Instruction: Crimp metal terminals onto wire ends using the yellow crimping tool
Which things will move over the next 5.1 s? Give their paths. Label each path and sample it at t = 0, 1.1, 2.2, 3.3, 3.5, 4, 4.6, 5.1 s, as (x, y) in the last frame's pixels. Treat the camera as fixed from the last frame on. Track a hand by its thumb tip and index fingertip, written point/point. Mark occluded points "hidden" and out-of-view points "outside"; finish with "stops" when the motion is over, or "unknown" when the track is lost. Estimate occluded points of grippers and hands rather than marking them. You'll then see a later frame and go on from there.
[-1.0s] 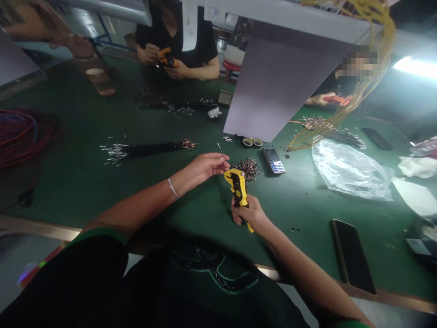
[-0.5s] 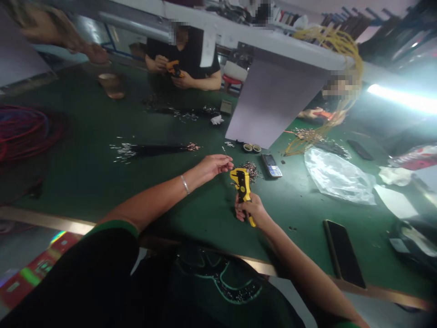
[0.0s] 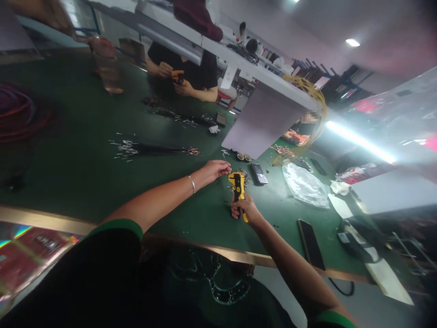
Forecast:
yellow and black crimping tool: (239, 191) (242, 185) (240, 184) (239, 187) (239, 185) stops
thin black wire with white tip: (229, 168) (226, 162) (246, 166) (248, 153) (245, 151) (239, 152) (234, 151) (240, 138)
left hand: (228, 166)/(230, 165) (227, 160)/(228, 162) (263, 200)/(257, 186) (250, 154)/(249, 155) (246, 153)/(247, 154) (240, 153)/(240, 154) (238, 153)/(236, 153) (241, 139)/(240, 140)
right hand: (234, 204)/(236, 199) (236, 198)/(238, 193) (237, 199)/(238, 189) (238, 200)/(242, 197) (238, 197)/(240, 196) (240, 194)/(238, 190) (240, 191)/(240, 187) (240, 195)/(239, 191)

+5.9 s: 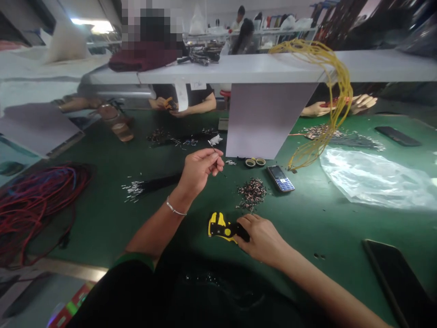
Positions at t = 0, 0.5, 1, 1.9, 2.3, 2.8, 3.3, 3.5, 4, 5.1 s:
yellow and black crimping tool: (231, 231) (235, 232) (235, 232) (231, 220) (258, 211) (270, 202) (260, 203) (238, 204) (260, 214) (291, 201)
thin black wire with white tip: (217, 153) (212, 153) (211, 152) (204, 148) (202, 148) (203, 146) (200, 147) (201, 148) (204, 148) (218, 153)
left hand: (220, 155)/(223, 155) (215, 156)/(218, 155) (213, 154)/(216, 154) (208, 152)/(212, 152) (206, 150)/(210, 150) (206, 150)/(209, 151) (204, 149)/(207, 150) (206, 151)/(210, 151) (208, 152)/(211, 151) (222, 156)/(222, 154)

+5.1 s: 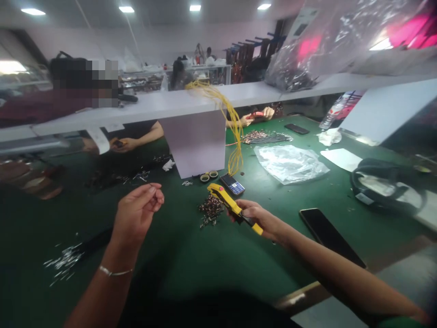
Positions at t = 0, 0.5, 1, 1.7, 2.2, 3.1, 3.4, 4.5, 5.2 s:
yellow and black crimping tool: (234, 207) (239, 211) (233, 219) (237, 215) (233, 216) (220, 231) (222, 225) (218, 233) (210, 231)
thin black wire with white tip: (154, 187) (166, 188) (165, 188) (164, 189) (163, 188) (168, 188) (167, 189) (168, 193) (173, 195)
left hand: (159, 188)/(159, 186) (170, 189)/(169, 187) (170, 189)/(169, 187) (169, 190)/(168, 187) (169, 190)/(168, 188) (175, 190)/(173, 188) (174, 190)/(173, 189) (172, 195)/(175, 194) (176, 197)/(179, 196)
right hand: (244, 214)/(229, 211) (238, 227)/(228, 213) (237, 240)/(227, 225) (234, 233)/(228, 225) (233, 234)/(227, 226) (226, 248)/(218, 243) (225, 246)/(217, 236) (220, 259)/(211, 247) (204, 255)/(197, 244)

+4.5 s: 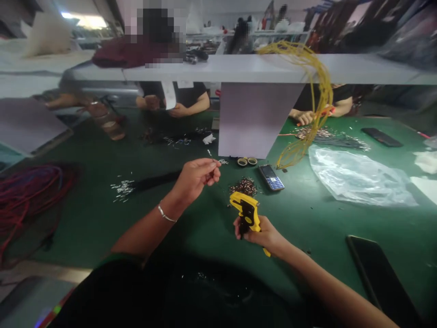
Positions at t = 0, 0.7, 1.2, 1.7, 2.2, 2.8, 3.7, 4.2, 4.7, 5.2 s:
yellow and black crimping tool: (249, 217) (242, 212) (242, 211) (242, 211) (242, 212) (243, 213) (237, 213) (235, 212) (232, 209) (237, 211)
thin black wire with white tip: (215, 162) (218, 166) (220, 169) (222, 172) (223, 173) (225, 176) (222, 173) stops
left hand: (218, 165)/(221, 166) (221, 168)/(223, 169) (223, 171)/(225, 171) (223, 173)/(226, 173) (225, 174)/(227, 175) (226, 177)/(227, 177) (223, 175)/(226, 174) stops
right hand: (246, 240)/(239, 226) (231, 230)/(226, 218) (232, 228)/(228, 218) (234, 228)/(229, 219) (231, 227)/(230, 222) (230, 225)/(232, 224) stops

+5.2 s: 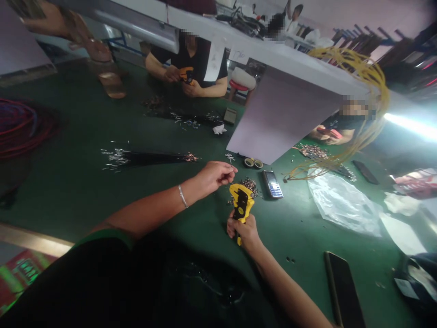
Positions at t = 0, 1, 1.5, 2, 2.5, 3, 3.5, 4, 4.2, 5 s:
yellow and black crimping tool: (241, 210) (224, 234) (247, 215) (233, 216) (222, 224) (230, 228) stops
thin black wire with white tip: (233, 169) (232, 156) (236, 160) (237, 158) (240, 165) (251, 192) (250, 192) (243, 170) (242, 166) (227, 145)
left hand: (233, 172)/(236, 172) (233, 162)/(236, 161) (237, 162)/(240, 166) (236, 157)/(240, 161) (244, 166)/(246, 170) (255, 191)/(258, 196) (255, 188)/(256, 193) (248, 171)/(250, 174) (245, 167)/(247, 168) (230, 148)/(233, 148)
right hand: (228, 220)/(232, 219) (223, 238)/(230, 240) (231, 224)/(233, 221) (230, 226)/(233, 216) (223, 229)/(226, 220) (238, 215)/(235, 213) (241, 218)/(240, 222) (250, 206)/(245, 201) (247, 207)/(245, 217) (227, 233)/(231, 226)

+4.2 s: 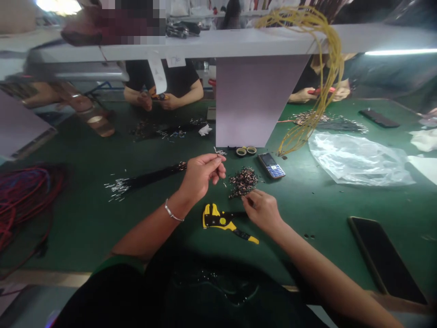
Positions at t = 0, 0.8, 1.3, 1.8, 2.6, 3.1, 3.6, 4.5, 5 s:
yellow and black crimping tool: (229, 222) (227, 223) (229, 209) (238, 204) (246, 196) (255, 190) stops
thin black wire with white tip: (219, 160) (200, 146) (194, 142) (196, 145) (209, 157) (220, 167) (229, 178) (232, 181) (235, 181)
left hand: (223, 160)/(225, 161) (203, 147)/(207, 146) (197, 144)/(199, 141) (200, 146)/(202, 143) (212, 158)/(213, 156) (223, 167)/(222, 165) (232, 179)/(232, 176) (233, 182)/(235, 179) (237, 180)/(237, 179)
right hand: (243, 196)/(245, 207) (233, 228)/(235, 220) (230, 215)/(231, 206) (235, 215)/(232, 205) (246, 215)/(236, 199) (254, 210)/(241, 191) (252, 213)/(239, 192) (249, 206)/(245, 195) (249, 205)/(249, 186)

